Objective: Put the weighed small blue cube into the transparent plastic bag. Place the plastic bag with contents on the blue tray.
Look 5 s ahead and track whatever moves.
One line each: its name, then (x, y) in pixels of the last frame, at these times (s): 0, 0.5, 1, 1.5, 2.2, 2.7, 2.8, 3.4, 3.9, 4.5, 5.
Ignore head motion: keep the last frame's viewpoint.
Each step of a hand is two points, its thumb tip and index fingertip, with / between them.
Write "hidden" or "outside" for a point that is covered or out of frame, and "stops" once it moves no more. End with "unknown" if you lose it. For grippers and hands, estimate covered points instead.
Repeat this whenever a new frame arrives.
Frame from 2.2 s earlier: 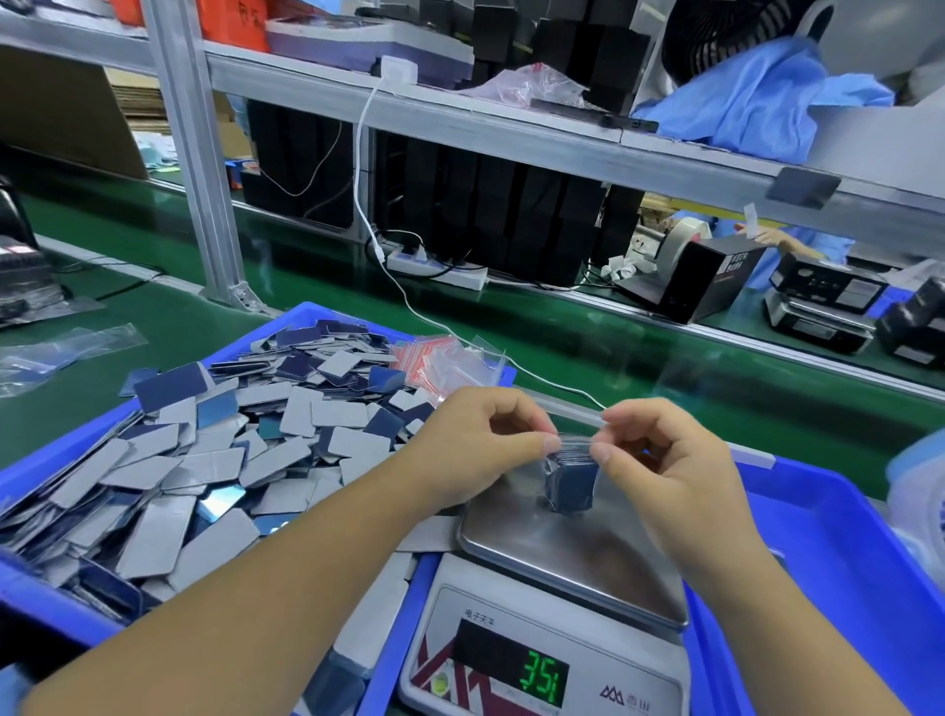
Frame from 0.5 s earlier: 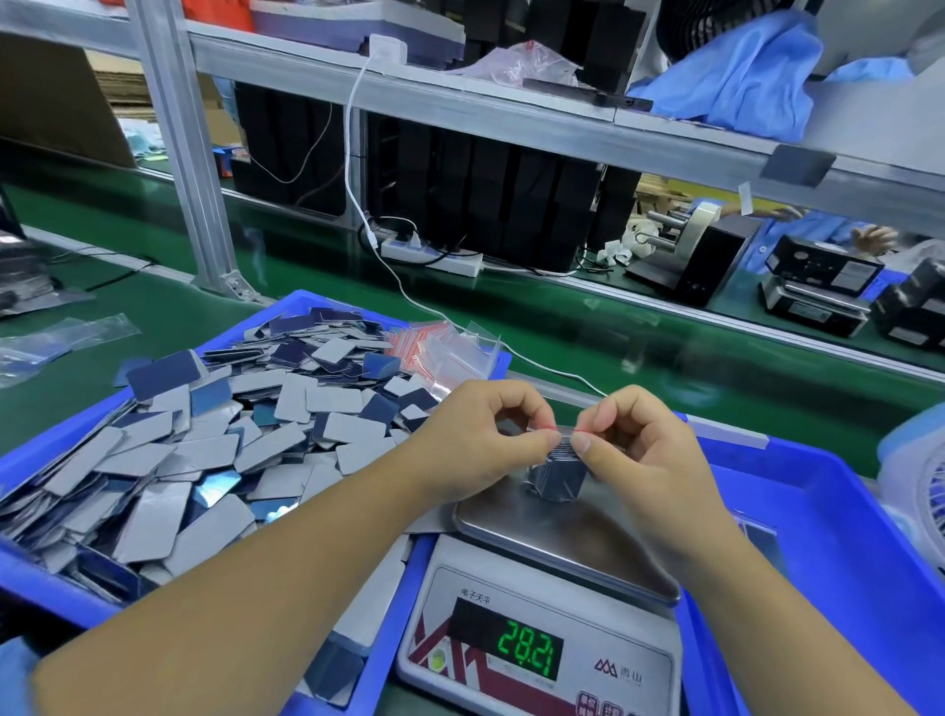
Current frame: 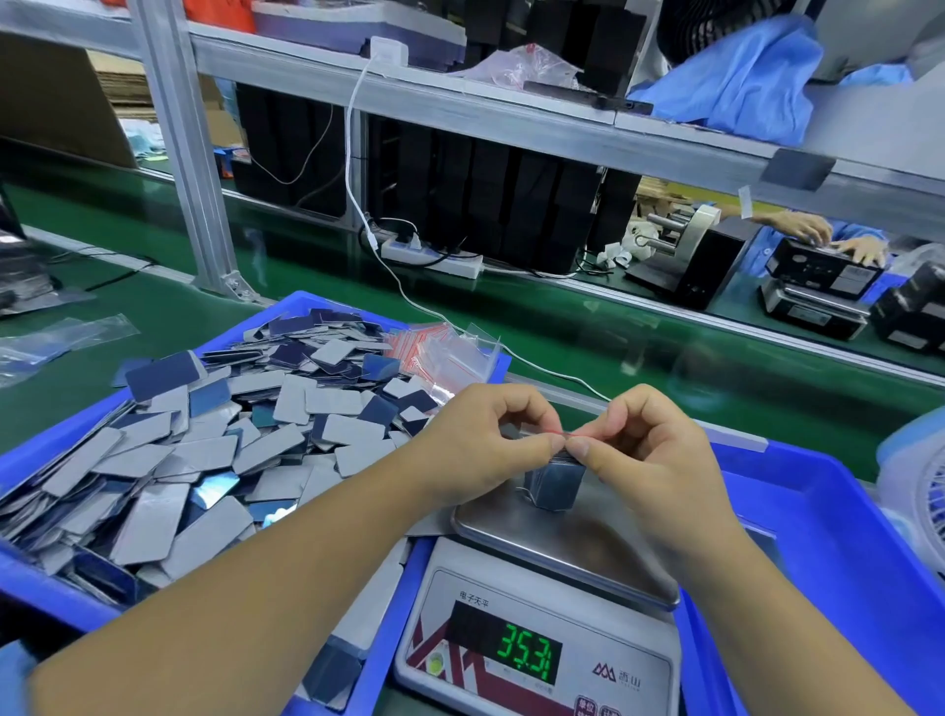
clear zip bag filled with blue plates: (554, 477) (564, 468) (562, 462) (580, 484) (580, 484) (569, 473) (560, 483) (787, 587) (734, 617) stops
left hand: (563, 441)/(560, 442) (548, 437)/(545, 439) (548, 426)/(548, 431) (522, 401)/(525, 414) (518, 406)/(520, 423) (512, 406)/(514, 422) (508, 403)/(512, 420) (514, 404)/(516, 418) (505, 381)/(513, 401) (414, 306)/(426, 314) (411, 299)/(425, 315)
right hand: (569, 446)/(603, 437) (586, 443)/(640, 438) (569, 442)/(569, 437) (614, 422)/(606, 433) (606, 434)/(600, 451) (535, 486)/(577, 460) (530, 493)/(570, 478) (756, 548)/(764, 559) (607, 490)/(619, 488) (408, 480)/(438, 472) (381, 515)/(419, 459)

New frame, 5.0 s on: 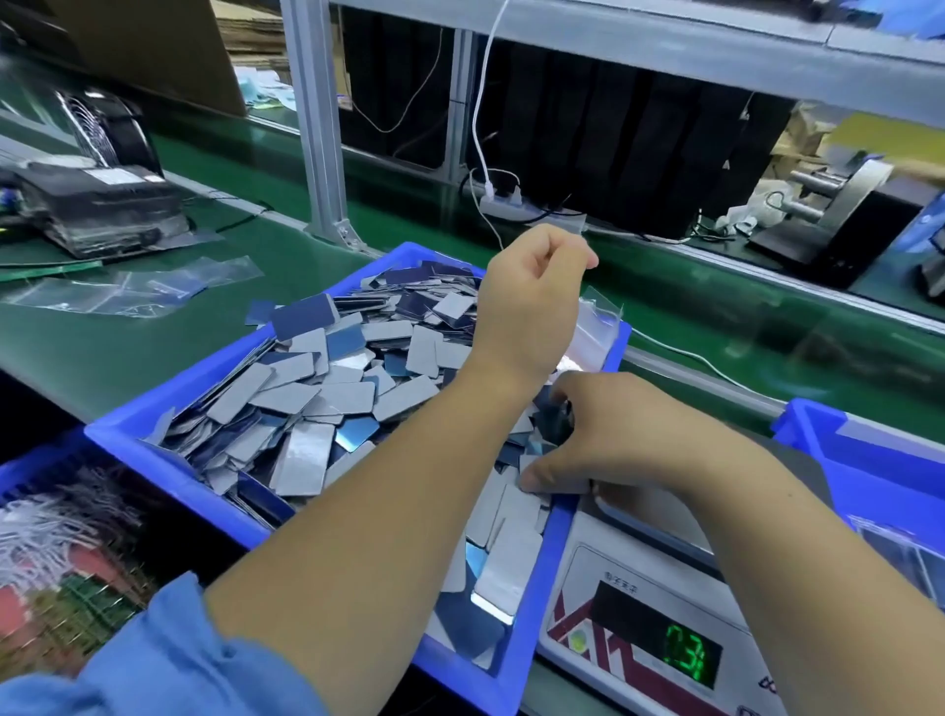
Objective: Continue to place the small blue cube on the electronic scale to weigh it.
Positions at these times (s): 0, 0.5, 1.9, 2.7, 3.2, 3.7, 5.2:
left hand: (572, 251)/(589, 269) (576, 257)/(590, 274) (572, 409)/(599, 382) (627, 365)/(666, 356) (697, 459)/(743, 461) (550, 405)/(543, 376) (547, 472)/(564, 418)
right hand: (520, 481)/(552, 427) (533, 476)/(569, 451) (732, 428)/(727, 417) (775, 413)/(772, 429) (765, 418)/(762, 437) (752, 425)/(751, 448) (734, 434)/(738, 452)

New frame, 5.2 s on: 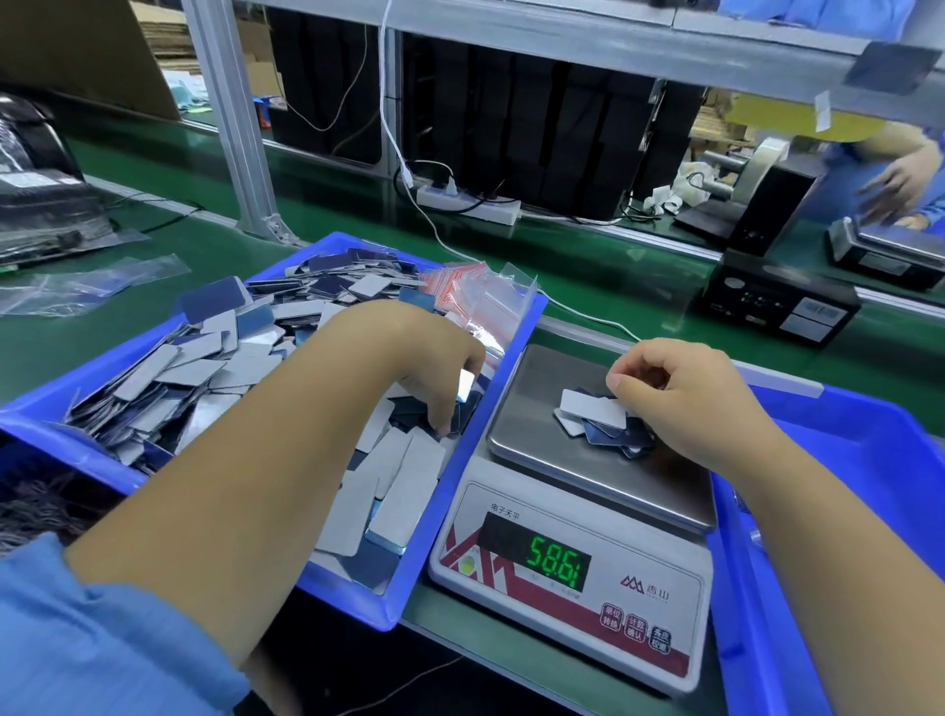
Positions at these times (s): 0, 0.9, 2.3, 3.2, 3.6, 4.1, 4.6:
single small grey plate: hidden hidden (619, 406) (620, 408) (625, 402) (590, 347) hidden
left hand: (450, 427)/(467, 378) (456, 360)/(472, 351) (575, 317)/(574, 342) (462, 330)/(461, 337) (482, 328)/(483, 309) (590, 345)/(614, 320) (462, 320)/(445, 332)
right hand: (612, 377)/(612, 392) (611, 379)/(610, 391) (649, 359)/(643, 376) (602, 387)/(608, 396) (612, 376)/(627, 373) (606, 342)/(626, 356) (620, 394)/(634, 401)

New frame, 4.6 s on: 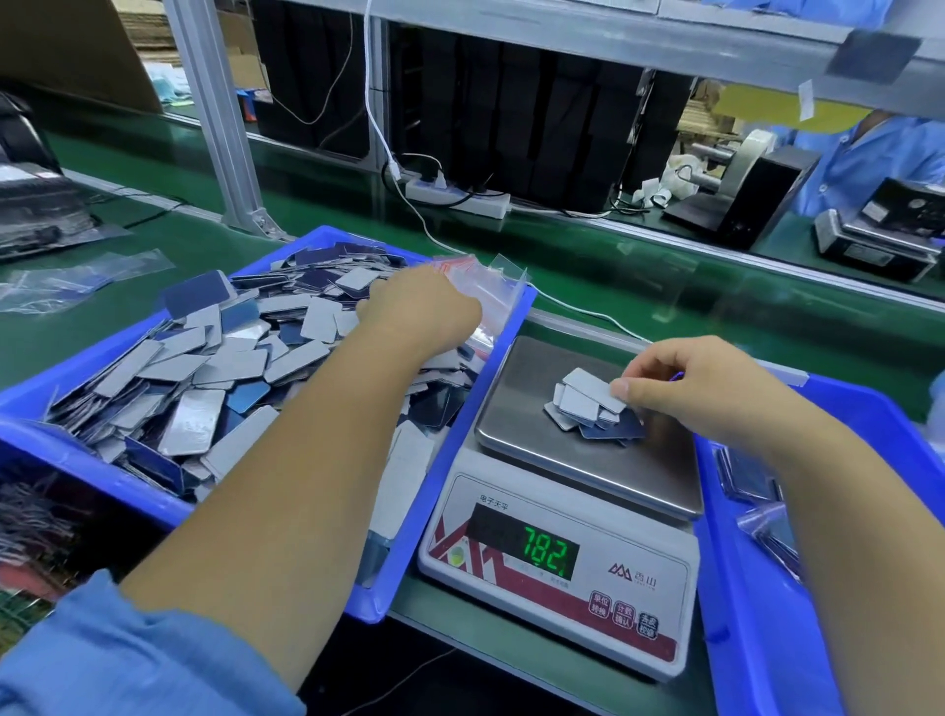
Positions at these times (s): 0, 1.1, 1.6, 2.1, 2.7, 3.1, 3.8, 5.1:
stack of small blue and grey plates: (594, 407) (605, 409) (610, 407) (607, 385) (595, 366) (605, 373) (579, 369) (601, 375)
left hand: (450, 313)/(434, 325) (590, 444)/(596, 370) (593, 443)/(599, 381) (583, 400)/(600, 366) (573, 391)/(597, 342) (574, 389)/(628, 311) (561, 339)/(562, 337) (572, 393)/(610, 339)
right hand: (607, 384)/(622, 391) (593, 435)/(612, 407) (595, 438)/(599, 402) (591, 425)/(612, 399) (572, 394)/(591, 377) (578, 397)/(565, 357) (564, 391)/(586, 369) (587, 383)/(583, 354)

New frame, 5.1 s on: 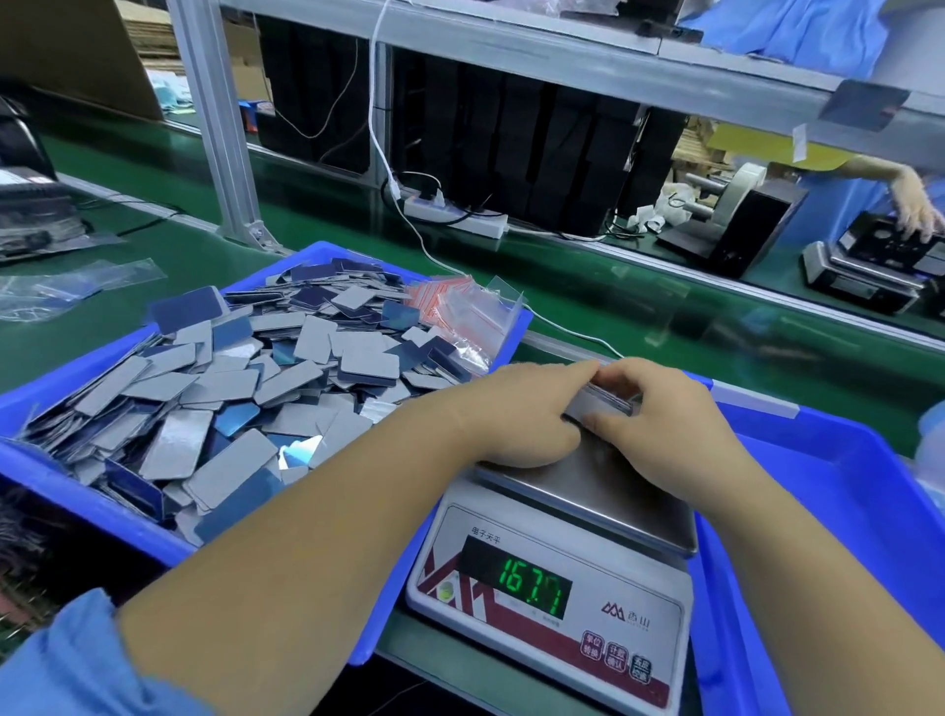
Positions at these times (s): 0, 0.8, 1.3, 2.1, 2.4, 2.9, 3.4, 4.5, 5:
stack of small blue and grey plates: (596, 404) (610, 387) (602, 382) (606, 382) (610, 383) (599, 391) (601, 380) (600, 409) (606, 412)
left hand: (567, 423)/(606, 368) (590, 403)/(603, 383) (578, 394)/(582, 363) (584, 394)/(598, 369) (567, 378)/(592, 363) (570, 370)/(578, 355) (553, 351)/(569, 349) (570, 409)/(598, 381) (580, 437)/(609, 353)
right hand: (582, 412)/(579, 383) (620, 387)/(625, 376) (624, 361)/(626, 350) (601, 408)/(605, 374) (599, 415)/(606, 380) (587, 423)/(573, 371) (586, 402)/(591, 329) (582, 435)/(591, 390) (591, 417)/(597, 397)

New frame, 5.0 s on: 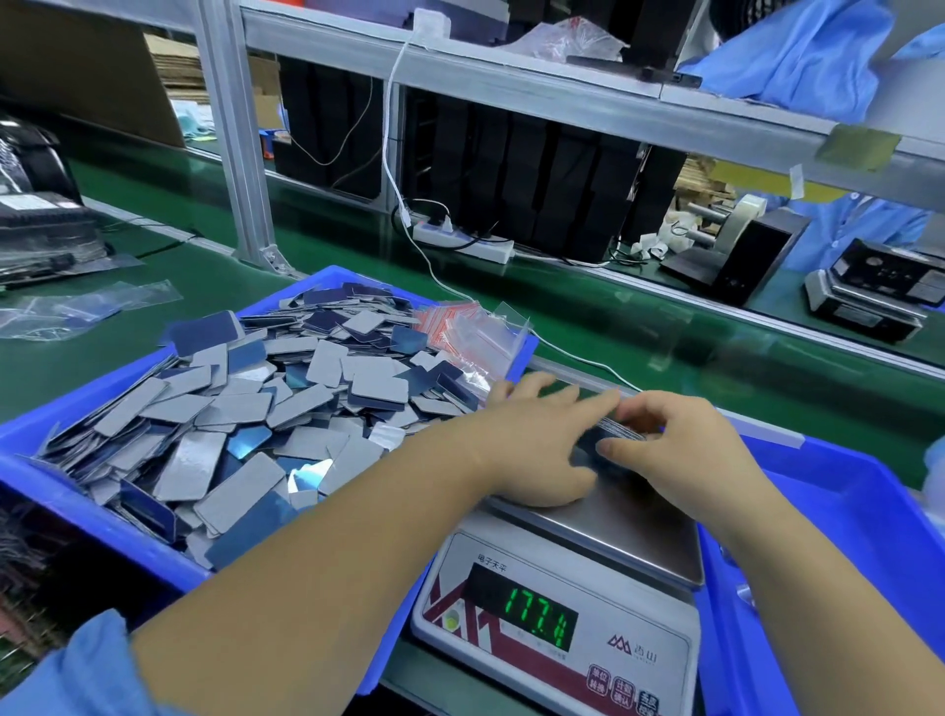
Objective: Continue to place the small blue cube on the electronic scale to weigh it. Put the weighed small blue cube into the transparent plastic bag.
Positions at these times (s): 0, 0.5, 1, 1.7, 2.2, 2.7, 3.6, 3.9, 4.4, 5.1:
stack of small blue and grey plates: (611, 440) (602, 443) (601, 447) (599, 447) (606, 418) (608, 409) (642, 376) (637, 378) (610, 395) (604, 390)
empty clear zip bag: hidden hidden hidden (502, 341) (500, 327) (563, 427) (593, 395) (583, 379) (549, 332) (549, 337)
left hand: (585, 465)/(614, 382) (536, 367)/(550, 338) (504, 379)/(506, 400) (472, 356)/(498, 359) (467, 319)/(484, 311) (574, 388)/(571, 394) (601, 429)/(606, 425) (600, 411)/(592, 424) (578, 367)/(586, 373) (597, 323)/(594, 367)
right hand: (596, 445)/(602, 425) (605, 447)/(596, 441) (603, 447)/(597, 440) (606, 448)/(594, 436) (601, 425)/(600, 415) (610, 431)/(598, 404) (644, 392)/(643, 361) (637, 393)/(637, 362) (607, 410)/(607, 379) (602, 410)/(607, 375)

